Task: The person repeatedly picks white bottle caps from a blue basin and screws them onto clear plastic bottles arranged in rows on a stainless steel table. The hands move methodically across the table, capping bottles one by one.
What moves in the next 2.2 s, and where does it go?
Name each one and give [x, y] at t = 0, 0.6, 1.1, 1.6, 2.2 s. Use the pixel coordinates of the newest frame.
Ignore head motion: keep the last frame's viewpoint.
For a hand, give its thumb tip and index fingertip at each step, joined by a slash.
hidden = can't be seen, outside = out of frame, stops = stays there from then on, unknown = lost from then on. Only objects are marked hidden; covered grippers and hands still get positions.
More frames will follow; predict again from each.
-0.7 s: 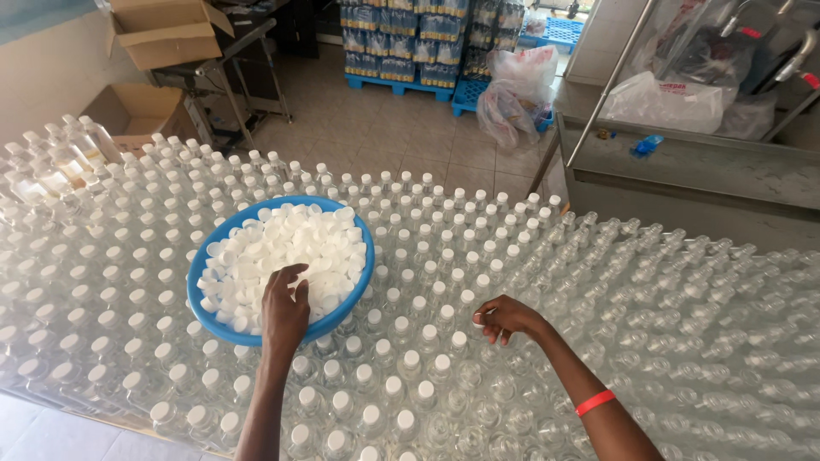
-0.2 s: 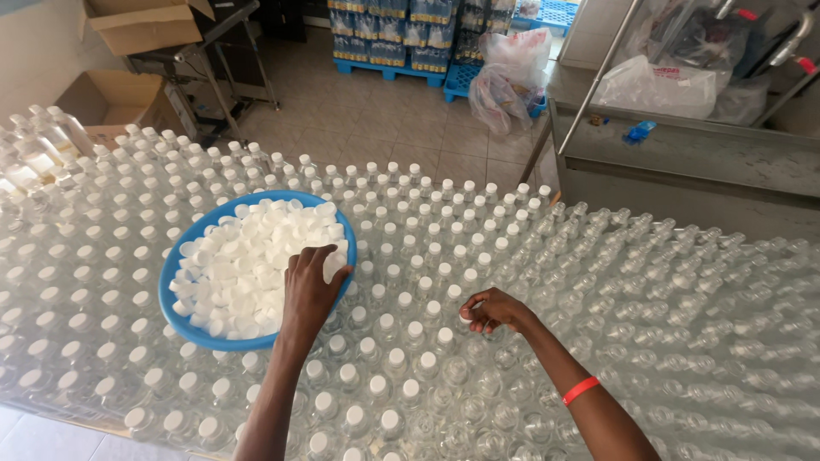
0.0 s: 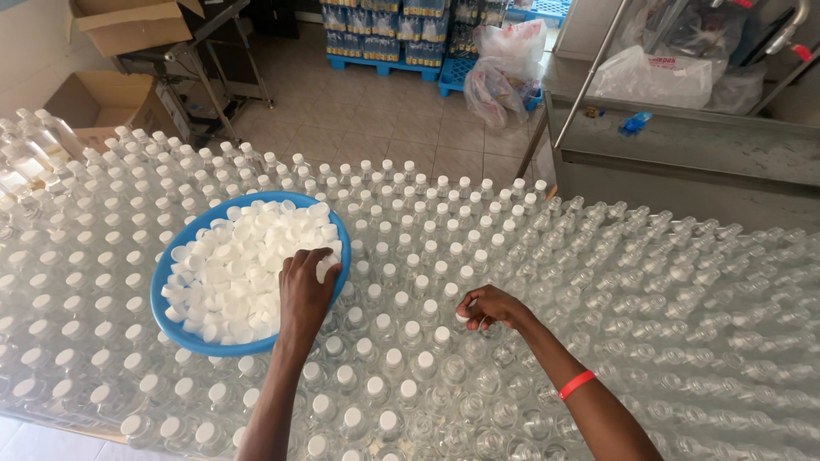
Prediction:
white bottle cap: hidden [318, 258] [431, 343] [480, 290] [478, 291]
left hand: [340, 266]/[330, 252] [325, 260]/[320, 246] [418, 357]/[406, 310] [251, 314]/[235, 287] [211, 326]/[197, 307]
right hand: [462, 313]/[461, 311] [465, 311]/[466, 302] [428, 356]/[420, 329] [476, 298]/[475, 285] [471, 290]/[474, 294]

